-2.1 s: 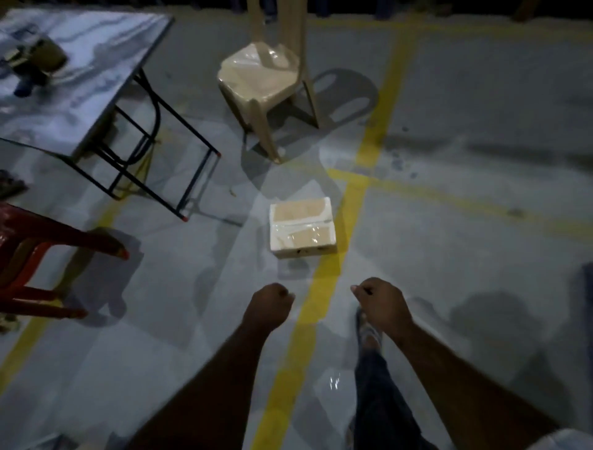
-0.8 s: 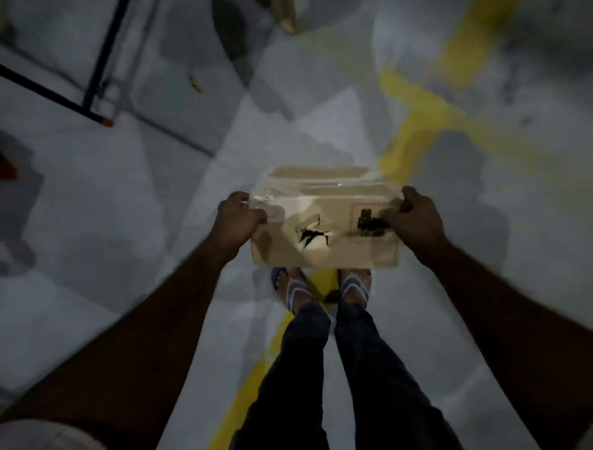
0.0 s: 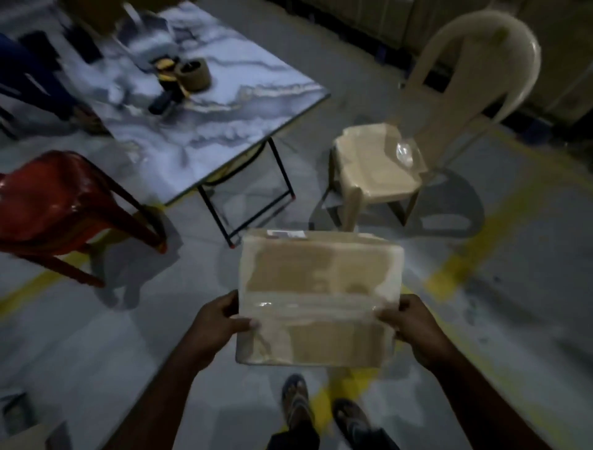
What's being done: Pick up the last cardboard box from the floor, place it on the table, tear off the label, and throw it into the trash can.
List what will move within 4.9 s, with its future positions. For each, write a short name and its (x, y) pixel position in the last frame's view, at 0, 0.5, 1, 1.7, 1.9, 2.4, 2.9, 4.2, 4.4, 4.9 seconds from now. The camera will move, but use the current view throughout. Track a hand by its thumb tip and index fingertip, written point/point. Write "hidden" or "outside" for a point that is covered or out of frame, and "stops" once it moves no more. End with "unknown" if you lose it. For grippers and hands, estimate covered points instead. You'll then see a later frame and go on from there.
small PICO cardboard box: (320, 299) (317, 319) outside hidden hidden hidden hidden hidden hidden hidden
white barcode label: (286, 235) (255, 309) outside hidden hidden hidden hidden hidden hidden hidden
left hand: (255, 328)/(257, 299) (194, 390)/(226, 353) outside unknown
right hand: (373, 311)/(375, 311) (387, 309)/(371, 281) (211, 412)/(223, 391) unknown

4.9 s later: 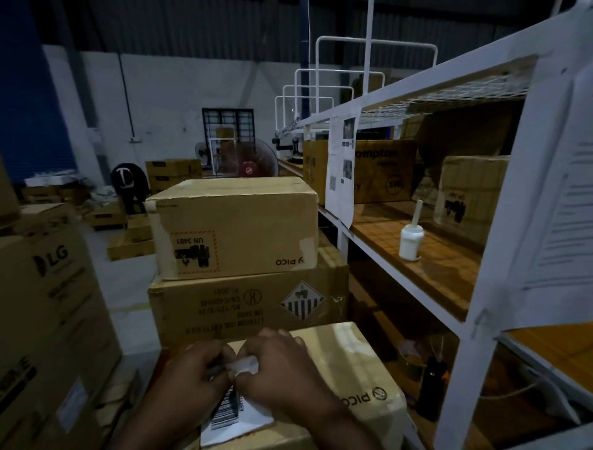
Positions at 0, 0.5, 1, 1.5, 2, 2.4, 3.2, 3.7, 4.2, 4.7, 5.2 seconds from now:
left hand: (235, 378)/(239, 364) (228, 380)/(236, 369) (229, 378)/(226, 355) (228, 390)/(227, 365) (226, 400)/(227, 358) (228, 401)/(232, 372) (227, 413)/(234, 379) (228, 423)/(234, 382) (223, 424)/(232, 389) (231, 433)/(242, 405) (230, 430)/(231, 410)
right hand: (230, 368)/(236, 357) (240, 367)/(238, 365) (237, 374)/(236, 361) (245, 379)/(239, 358) (245, 383)/(245, 376) (249, 390)/(244, 363) (246, 401)/(246, 371) (247, 406)/(241, 393) (241, 421)/(240, 390) (244, 423)/(237, 394) (270, 355)/(259, 373)

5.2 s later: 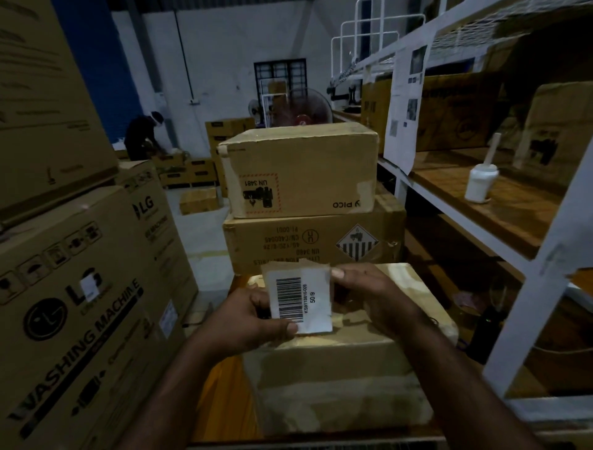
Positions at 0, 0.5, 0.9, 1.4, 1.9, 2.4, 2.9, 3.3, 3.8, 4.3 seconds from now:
small PICO cardboard box: (347, 346) (347, 346) (347, 346) (347, 346) (347, 346) (347, 346) (347, 346) (347, 346) (347, 346) (337, 337)
white barcode label: (301, 301) (298, 242) (288, 237) (283, 234) (280, 233) (279, 232) (276, 234) (275, 233) (276, 229) (251, 251)
left hand: (297, 327)/(296, 315) (297, 255)/(297, 251) (290, 256)/(291, 253) (290, 256)/(292, 250) (283, 254)/(286, 249) (282, 254)/(284, 249) (280, 253)/(282, 249) (279, 254)/(283, 246) (283, 251)/(285, 247) (258, 273)/(261, 265)
right hand: (330, 273)/(319, 291) (292, 325)/(309, 320) (279, 300)/(292, 301) (268, 305)/(278, 301) (239, 333)/(269, 291) (251, 316)/(265, 305) (265, 352)/(268, 329) (246, 344)/(267, 296) (257, 354)/(270, 297) (345, 280)/(375, 252)

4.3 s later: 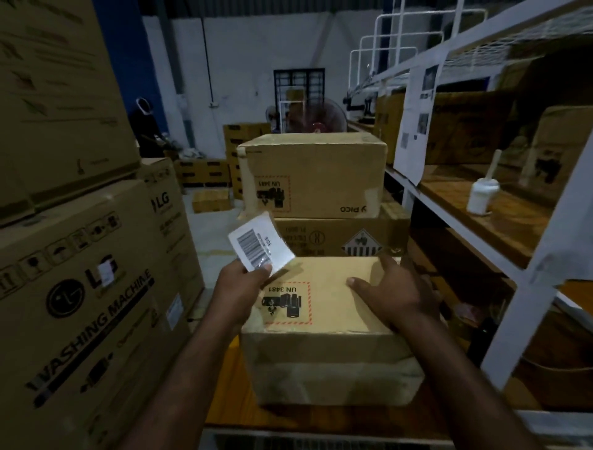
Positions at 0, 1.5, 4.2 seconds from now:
small PICO cardboard box: (335, 329) (345, 346) hidden
white barcode label: (261, 245) (265, 367) hidden
left hand: (267, 265)/(269, 258) (273, 397)/(275, 384) unknown
right hand: (347, 279)/(377, 255) (289, 373)/(288, 364) outside

